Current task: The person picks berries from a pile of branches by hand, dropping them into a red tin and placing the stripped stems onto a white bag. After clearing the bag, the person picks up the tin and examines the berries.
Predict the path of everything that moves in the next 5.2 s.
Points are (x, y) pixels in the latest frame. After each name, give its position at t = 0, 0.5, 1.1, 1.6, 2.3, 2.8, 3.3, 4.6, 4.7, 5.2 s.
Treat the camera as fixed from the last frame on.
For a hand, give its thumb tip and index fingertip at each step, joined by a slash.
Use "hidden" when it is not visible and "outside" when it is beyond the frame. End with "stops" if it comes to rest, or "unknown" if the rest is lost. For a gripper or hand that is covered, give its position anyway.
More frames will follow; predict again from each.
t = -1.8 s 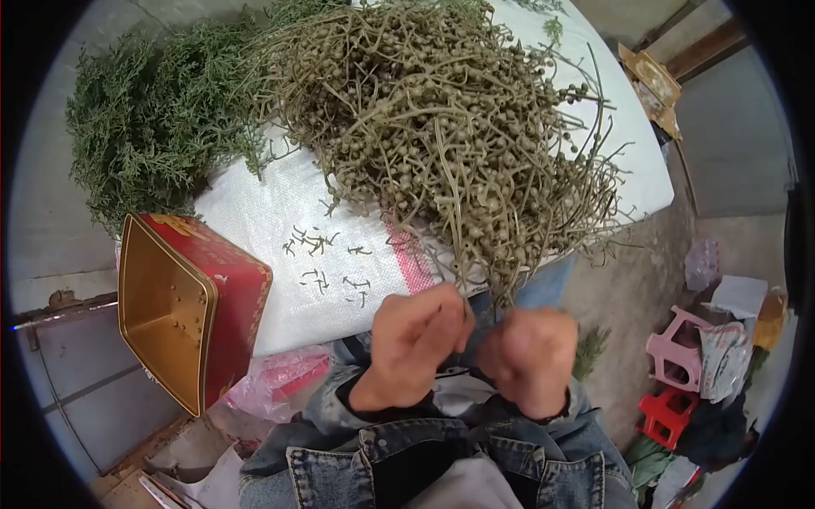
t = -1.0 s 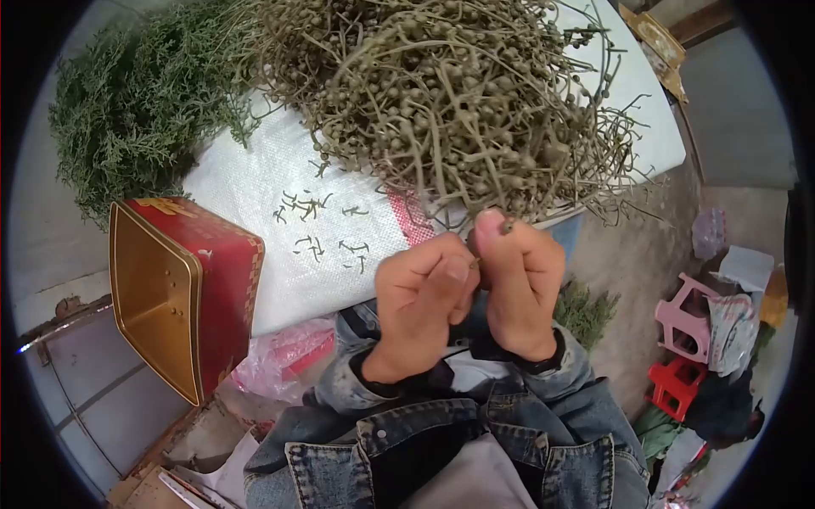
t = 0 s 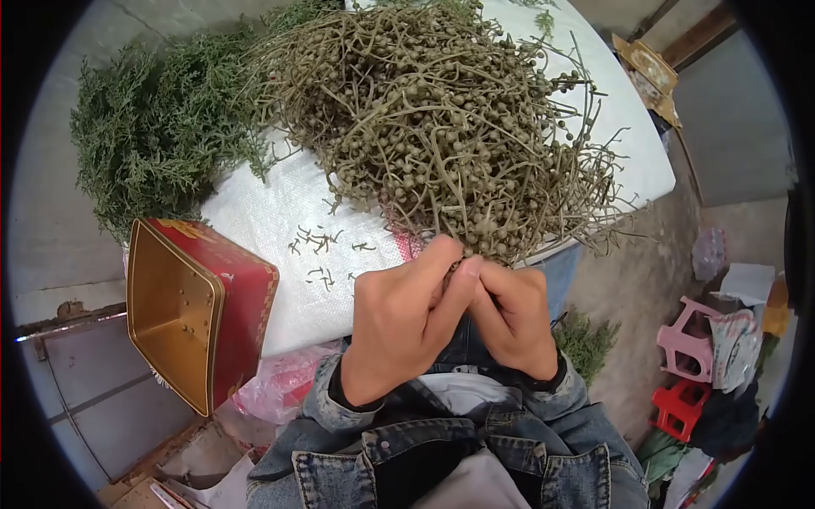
short curved berry stem: hidden hidden hidden hidden hidden hidden hidden (397, 277) (380, 276) (383, 268)
left hand: (465, 264)/(455, 264) (462, 293)/(453, 286) (456, 297)/(451, 296) (463, 306)/(452, 299) (459, 294)/(460, 304) (467, 264)/(470, 307) (421, 230)/(440, 290) (416, 285)/(427, 311) (392, 281)/(417, 315) (383, 268)/(419, 324)
right hand: (461, 281)/(464, 289) (489, 281)/(497, 311) (477, 271)/(500, 293) (468, 292)/(496, 304) (512, 283)/(504, 315) (460, 310)/(473, 313) (480, 320)/(479, 325) (425, 327)/(442, 327) (426, 326)/(443, 328) (438, 344)/(449, 336)

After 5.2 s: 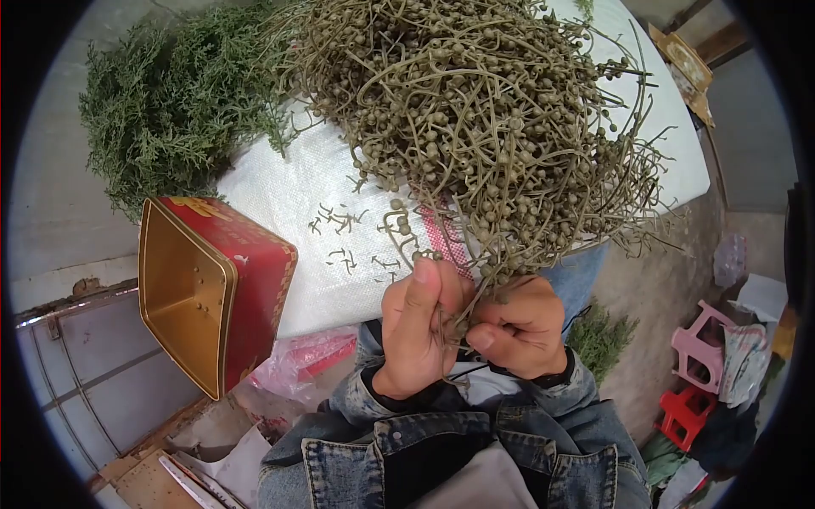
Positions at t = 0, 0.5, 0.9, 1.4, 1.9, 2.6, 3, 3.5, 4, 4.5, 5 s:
short curved berry stem: (410, 257) (358, 241) (352, 285) (382, 293) (413, 342) (419, 335) (426, 346) (428, 358) (390, 355) (417, 318) (318, 269)
left hand: (411, 258)/(446, 319) (363, 239)/(378, 303) (372, 286)/(381, 334) (400, 283)/(404, 336) (430, 361)/(411, 392) (414, 297)/(431, 325) (429, 315)/(436, 346) (419, 334)/(409, 364) (378, 330)/(373, 377) (411, 290)/(416, 331) (325, 268)/(336, 316)
right hand: (465, 344)/(477, 333) (494, 339)/(497, 333) (470, 310)/(491, 325) (467, 318)/(468, 294) (426, 336)/(428, 328) (433, 332)/(452, 325) (436, 350)/(445, 345) (453, 365)/(454, 371) (513, 338)/(498, 356) (436, 332)/(445, 335) (442, 381)/(452, 372)

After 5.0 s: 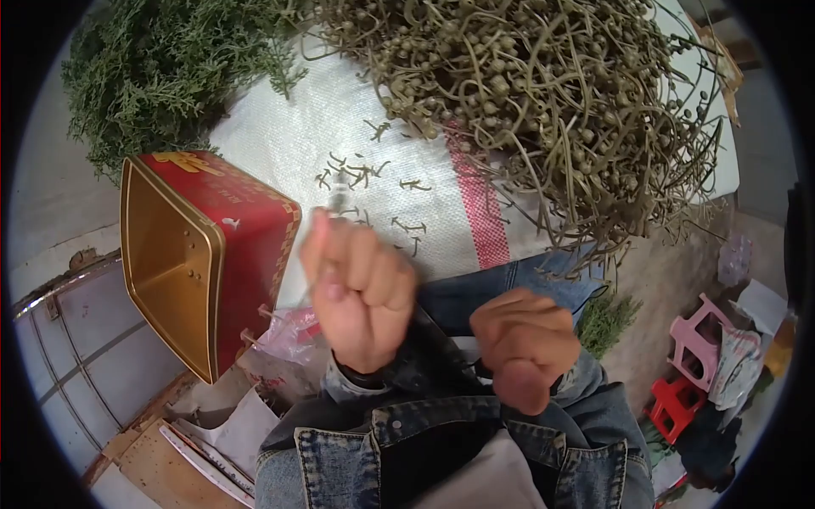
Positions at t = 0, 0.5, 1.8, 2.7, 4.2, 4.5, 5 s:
short curved berry stem: (329, 235) (423, 352) (451, 326) (458, 318) (447, 311) (448, 312) (407, 279)
left hand: (339, 234)/(350, 295) (447, 310)/(414, 352) (441, 280)/(450, 298) (459, 264)/(444, 314) (388, 249)/(383, 305) (369, 244)/(386, 305) (357, 239)/(381, 281)
right hand: (484, 381)/(488, 365) (442, 322)/(458, 327) (467, 309)/(469, 314) (477, 313)/(478, 321) (529, 259)/(510, 292) (511, 271)/(479, 287) (509, 271)/(478, 286)

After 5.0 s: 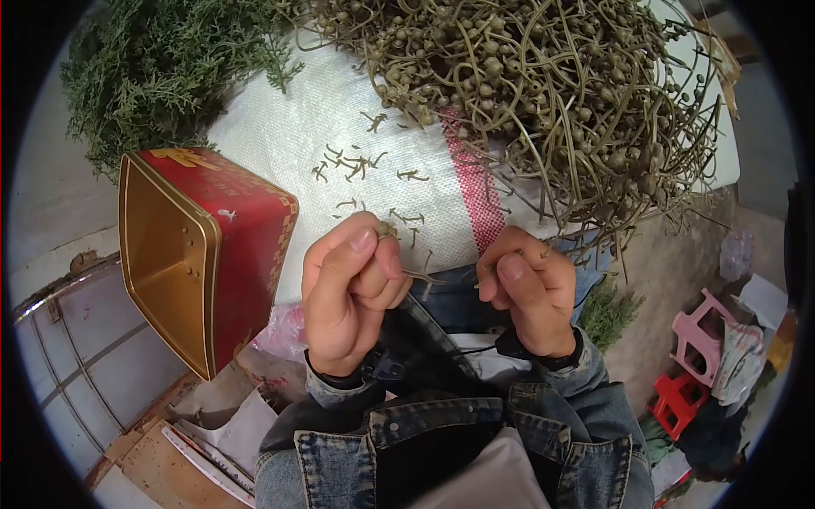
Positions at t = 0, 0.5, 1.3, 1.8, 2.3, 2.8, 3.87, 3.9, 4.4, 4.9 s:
short curved berry stem: (405, 271) (414, 300) (385, 298) (370, 296) (375, 168) stops
left hand: (352, 228)/(377, 271) (436, 337)/(429, 329) (484, 321)/(460, 331) (320, 267)/(342, 308) (473, 333)/(447, 313) (458, 310)/(454, 299) (426, 288)/(425, 319) (427, 288)/(427, 318) (374, 186)/(387, 249) (569, 201)/(551, 217)
right hand: (508, 259)/(477, 276) (518, 224)/(485, 247) (482, 278)/(470, 270) (565, 260)/(513, 279) (468, 299)/(464, 302) (472, 295)/(479, 306) (439, 326)/(458, 321) (442, 326)/(461, 321) (600, 392)/(591, 402) (680, 358)/(663, 372)

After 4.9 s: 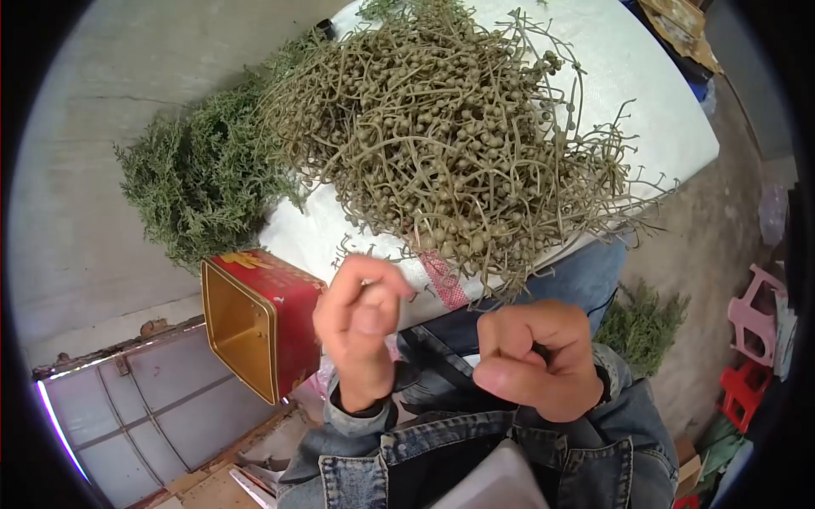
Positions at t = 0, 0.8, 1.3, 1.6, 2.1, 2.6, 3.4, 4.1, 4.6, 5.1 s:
long berry branch: hidden (445, 313) (450, 304) (445, 312) (447, 312) (448, 293) (440, 310) (448, 318) (453, 317) (462, 317)
left hand: (384, 290)/(393, 294) (433, 335)/(445, 354) (421, 317)/(446, 343) (420, 322)/(446, 353) (423, 311)/(427, 350) (389, 287)/(396, 328) (432, 330)/(444, 334) (429, 329)/(435, 351) (394, 322)/(427, 341) (406, 312)/(412, 333)
right hand: (488, 371)/(512, 383) (427, 356)/(480, 355) (422, 365)/(453, 350) (426, 361)/(463, 350) (431, 351)/(453, 341) (474, 340)/(489, 357) (430, 335)/(441, 333) (433, 353)/(441, 344) (445, 347)/(459, 357) (463, 339)/(470, 351)

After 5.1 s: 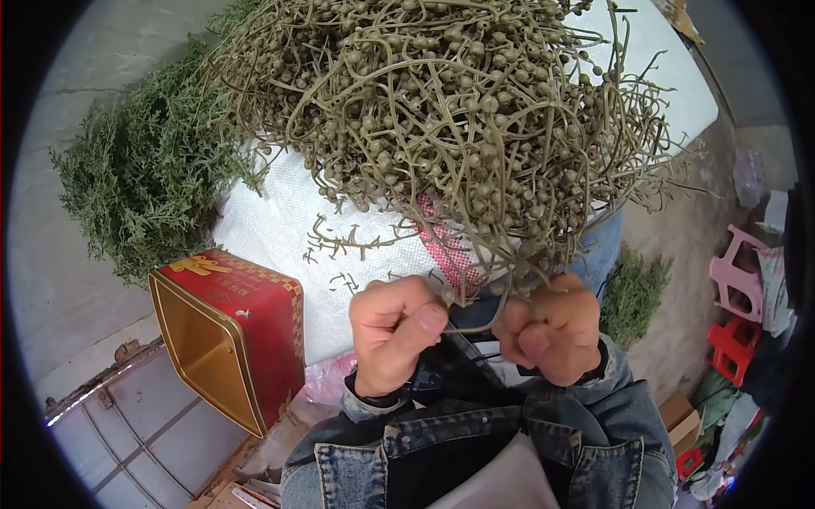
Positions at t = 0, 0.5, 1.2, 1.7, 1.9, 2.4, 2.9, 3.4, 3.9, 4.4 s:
long berry branch: (499, 309) (489, 292) (523, 291) (498, 294) (491, 300) (484, 290) (470, 282) (473, 291) (445, 275) (444, 274)
left hand: (425, 314)/(431, 338) (462, 341)/(456, 349) (399, 282)/(410, 323) (423, 293)/(440, 341) (487, 297)/(460, 333) (464, 280)/(487, 317) (410, 260)/(434, 319) (435, 272)/(451, 323) (492, 323)/(470, 347) (487, 339)/(472, 350)
right hand: (521, 344)/(517, 353) (464, 334)/(476, 345) (485, 323)/(484, 338) (473, 333)/(475, 331) (482, 339)/(486, 330) (492, 345)/(502, 339) (522, 378)/(504, 373) (501, 351)/(493, 352) (489, 351)/(499, 342) (483, 381)/(483, 365)

